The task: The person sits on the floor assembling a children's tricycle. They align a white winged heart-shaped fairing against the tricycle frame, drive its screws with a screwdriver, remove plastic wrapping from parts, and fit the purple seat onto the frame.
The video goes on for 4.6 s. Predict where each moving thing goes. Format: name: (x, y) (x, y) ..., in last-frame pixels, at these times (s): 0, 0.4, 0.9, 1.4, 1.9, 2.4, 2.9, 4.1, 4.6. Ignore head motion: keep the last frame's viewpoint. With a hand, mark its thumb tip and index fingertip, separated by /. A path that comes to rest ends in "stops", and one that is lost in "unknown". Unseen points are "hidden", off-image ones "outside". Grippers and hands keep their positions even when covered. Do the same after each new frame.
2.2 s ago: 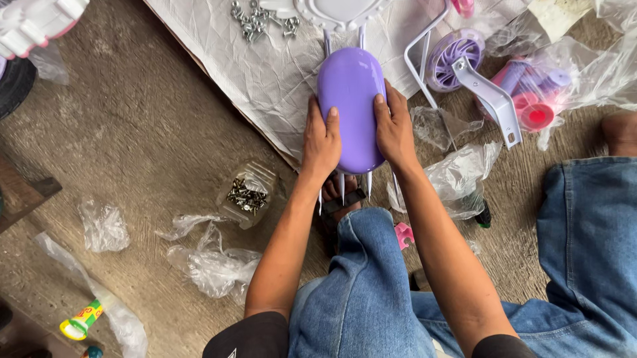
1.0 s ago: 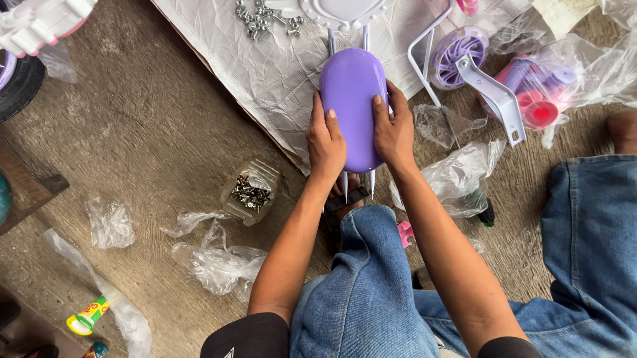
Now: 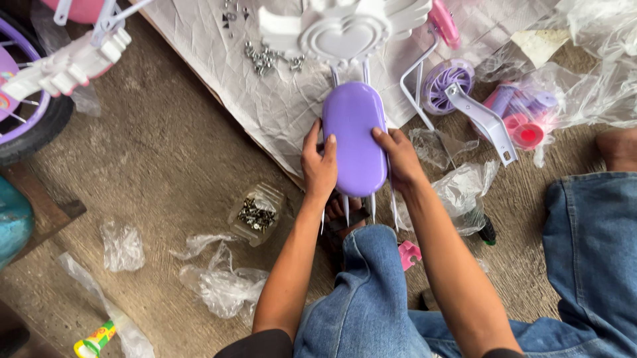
purple seat on frame with white winged backrest: (354, 129) (360, 131) (332, 142) (333, 143) (377, 151) (437, 168) (427, 173) (428, 184) (427, 184)
left hand: (333, 135)/(319, 117) (323, 127)/(341, 112) (296, 125)/(336, 110) (338, 115)/(376, 100) (358, 135)/(370, 127) (392, 172)/(394, 138) (380, 175)/(382, 135) (404, 196)/(387, 148) (404, 197)/(395, 154)
right hand: (371, 122)/(371, 126) (375, 163)/(415, 137) (351, 196)/(401, 157) (348, 224)/(360, 178) (412, 190)/(452, 156) (458, 188)/(470, 152) (451, 193)/(447, 182) (451, 207)/(456, 187) (439, 210)/(465, 182)

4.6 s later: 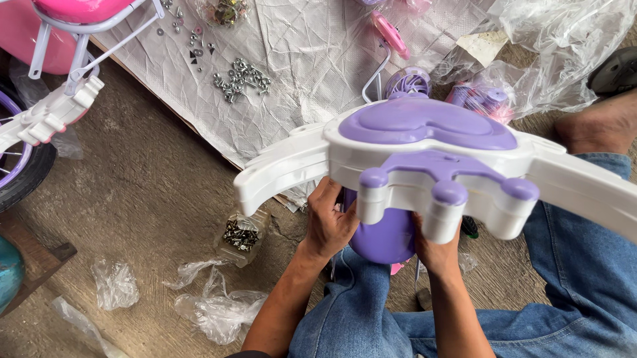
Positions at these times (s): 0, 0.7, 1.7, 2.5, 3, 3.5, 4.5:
purple seat on frame with white winged backrest: (396, 187) (400, 185) (405, 167) (408, 178) (405, 178) (404, 176) (412, 190)
left hand: (371, 202)/(360, 162) (373, 194)/(353, 157) (389, 208)/(358, 167) (382, 208)/(356, 166) (379, 207)/(353, 160) (376, 209)/(354, 161) (384, 220)/(365, 167)
right hand: (413, 209)/(434, 180) (421, 200)/(426, 178) (435, 191)/(440, 153) (461, 191)/(438, 165) (452, 187)/(440, 162) (450, 189)/(437, 165) (441, 207)/(463, 177)

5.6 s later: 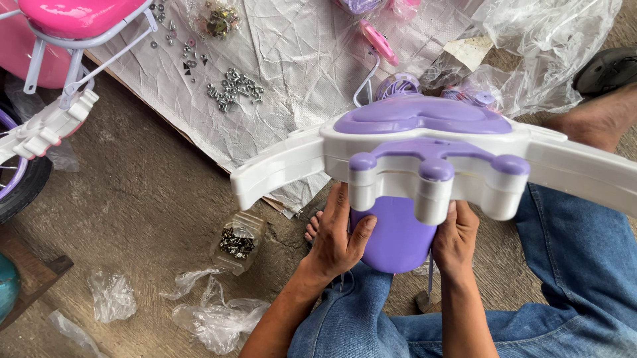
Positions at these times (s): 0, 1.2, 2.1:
purple seat on frame with white winged backrest: (398, 191) (388, 157) (385, 165)
left hand: (373, 220)/(357, 172) (368, 171)/(340, 130) (367, 184)/(336, 138)
right hand: (450, 203)/(430, 201) (426, 158)/(427, 129) (426, 166)/(425, 131)

